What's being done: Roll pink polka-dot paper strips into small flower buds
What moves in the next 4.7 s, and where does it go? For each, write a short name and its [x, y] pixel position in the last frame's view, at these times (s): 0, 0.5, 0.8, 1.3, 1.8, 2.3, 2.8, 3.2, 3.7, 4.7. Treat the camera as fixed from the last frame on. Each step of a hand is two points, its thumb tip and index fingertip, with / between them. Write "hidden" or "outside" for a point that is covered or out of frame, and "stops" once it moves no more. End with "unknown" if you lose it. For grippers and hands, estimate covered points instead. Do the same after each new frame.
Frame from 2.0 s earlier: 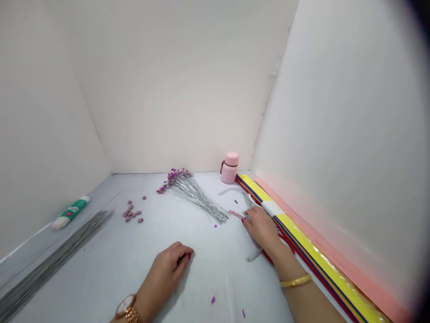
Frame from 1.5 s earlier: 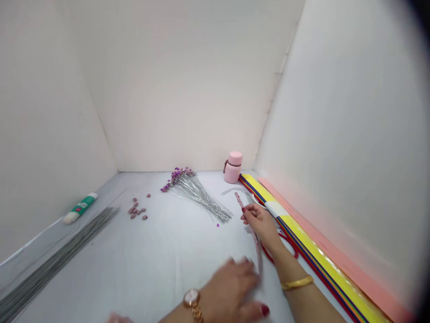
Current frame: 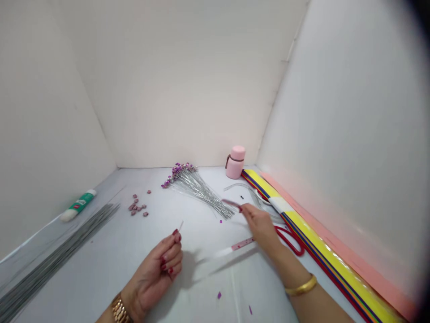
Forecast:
pink polka-dot paper strip: [180, 228] [179, 231] [131, 282] [188, 227] [202, 236] [195, 234] [196, 234] [195, 230] [197, 237] [192, 243]
pink polka-dot paper strip: [242, 243] [244, 201] [247, 206] stops
left hand: [180, 235]/[178, 244] [178, 232]/[183, 242] [196, 245]/[195, 267] [153, 224]/[143, 243] [198, 249]/[196, 248] [188, 239]/[193, 238] [187, 240]/[192, 240] [186, 236]/[190, 236] [200, 242]/[202, 246] [189, 235]/[189, 233]
right hand: [240, 210]/[238, 219] [248, 208]/[248, 200] [201, 253]/[191, 251] [227, 223]/[224, 226] [213, 234]/[207, 233] [198, 247]/[196, 260] [205, 242]/[202, 250] [207, 238]/[203, 240] [200, 242]/[202, 245] [201, 253]/[198, 248]

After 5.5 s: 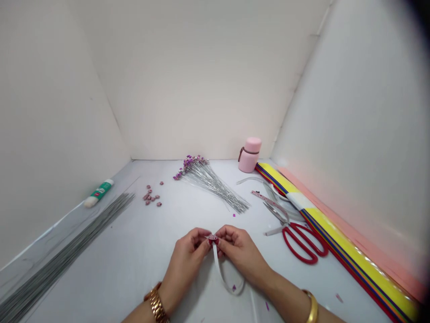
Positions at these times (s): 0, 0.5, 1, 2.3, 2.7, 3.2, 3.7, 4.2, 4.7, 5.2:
pink polka-dot paper strip: [216, 256] [212, 243] [210, 252] [231, 236] [219, 226] [226, 219] [224, 220] [224, 223] [225, 218] [226, 223]
left hand: [212, 239]/[213, 238] [204, 227]/[205, 239] [205, 230]/[206, 241] [219, 254]/[221, 271] [215, 247]/[218, 265] [213, 247]/[217, 264] [214, 245]/[218, 260] stops
right hand: [215, 239]/[214, 244] [219, 255]/[209, 259] [216, 236]/[216, 248] [245, 208]/[246, 211] [217, 237]/[219, 247] [221, 228]/[222, 238] [218, 232]/[220, 245] [217, 232]/[221, 242] [219, 230]/[219, 243] [217, 233]/[219, 250]

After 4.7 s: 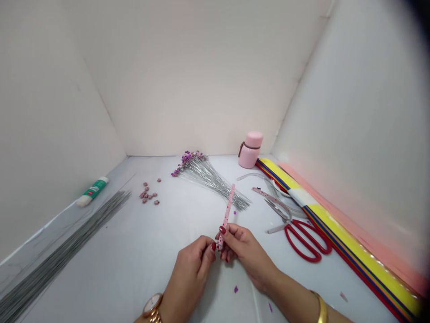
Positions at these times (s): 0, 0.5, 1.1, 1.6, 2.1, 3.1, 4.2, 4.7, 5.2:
pink polka-dot paper strip: [226, 216] [228, 222] [230, 225] [230, 220] [232, 219] [227, 221] [220, 224] [222, 220] [225, 222]
left hand: [214, 246]/[220, 261] [214, 246]/[219, 259] [215, 244]/[221, 247] [215, 240]/[220, 244] [215, 242]/[219, 255] [216, 244]/[219, 263] [215, 241]/[219, 250] stops

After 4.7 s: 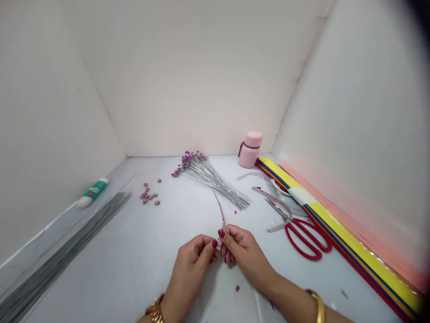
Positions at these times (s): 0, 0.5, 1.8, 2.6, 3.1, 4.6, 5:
pink polka-dot paper strip: [223, 221] [225, 223] [223, 225] [224, 225] [221, 228] [218, 230] [218, 253]
left hand: [216, 243]/[220, 254] [217, 240]/[220, 254] [215, 241]/[218, 254] [214, 240]/[217, 257] [212, 239]/[215, 253] [211, 241]/[215, 242] [216, 240]/[221, 241]
right hand: [221, 232]/[224, 249] [221, 237]/[223, 250] [220, 233]/[223, 247] [219, 236]/[222, 248] [227, 231]/[225, 230] [215, 242]/[214, 246] [217, 239]/[216, 252]

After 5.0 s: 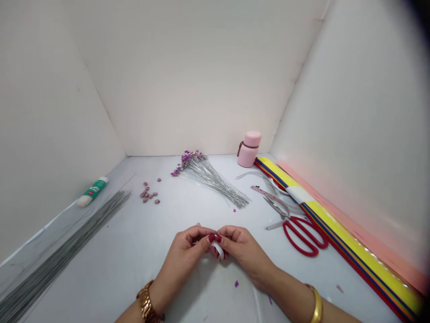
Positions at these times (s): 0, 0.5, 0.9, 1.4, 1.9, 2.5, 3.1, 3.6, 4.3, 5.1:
pink polka-dot paper strip: [218, 248] [211, 240] [214, 239] [212, 239] [213, 238] [215, 257] [215, 247] [219, 250] [215, 242] [217, 247]
left hand: [215, 236]/[220, 237] [210, 233]/[212, 235] [213, 234]/[216, 235] [211, 233]/[213, 235] [212, 235]/[212, 232] [211, 235]/[212, 236] [208, 238]/[213, 233] [209, 243]/[220, 241] [213, 236]/[218, 235] [210, 239]/[218, 236]
right hand: [217, 234]/[216, 247] [212, 244]/[209, 247] [215, 241]/[214, 247] [212, 241]/[214, 250] [213, 242]/[214, 249] [212, 242]/[213, 249] [213, 241]/[215, 249] [216, 236]/[214, 245] stops

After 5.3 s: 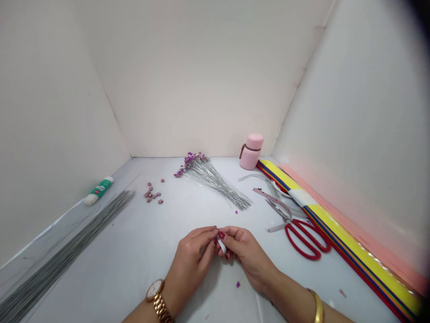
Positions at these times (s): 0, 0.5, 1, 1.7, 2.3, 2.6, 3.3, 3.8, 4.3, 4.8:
right hand: [218, 234]/[214, 238] [217, 237]/[214, 248] [216, 239]/[214, 247] [219, 235]/[214, 241] [218, 232]/[212, 240] [218, 235]/[212, 241] [219, 237]/[214, 244] [217, 238]/[213, 244] [219, 231]/[214, 240] [218, 233]/[216, 246]

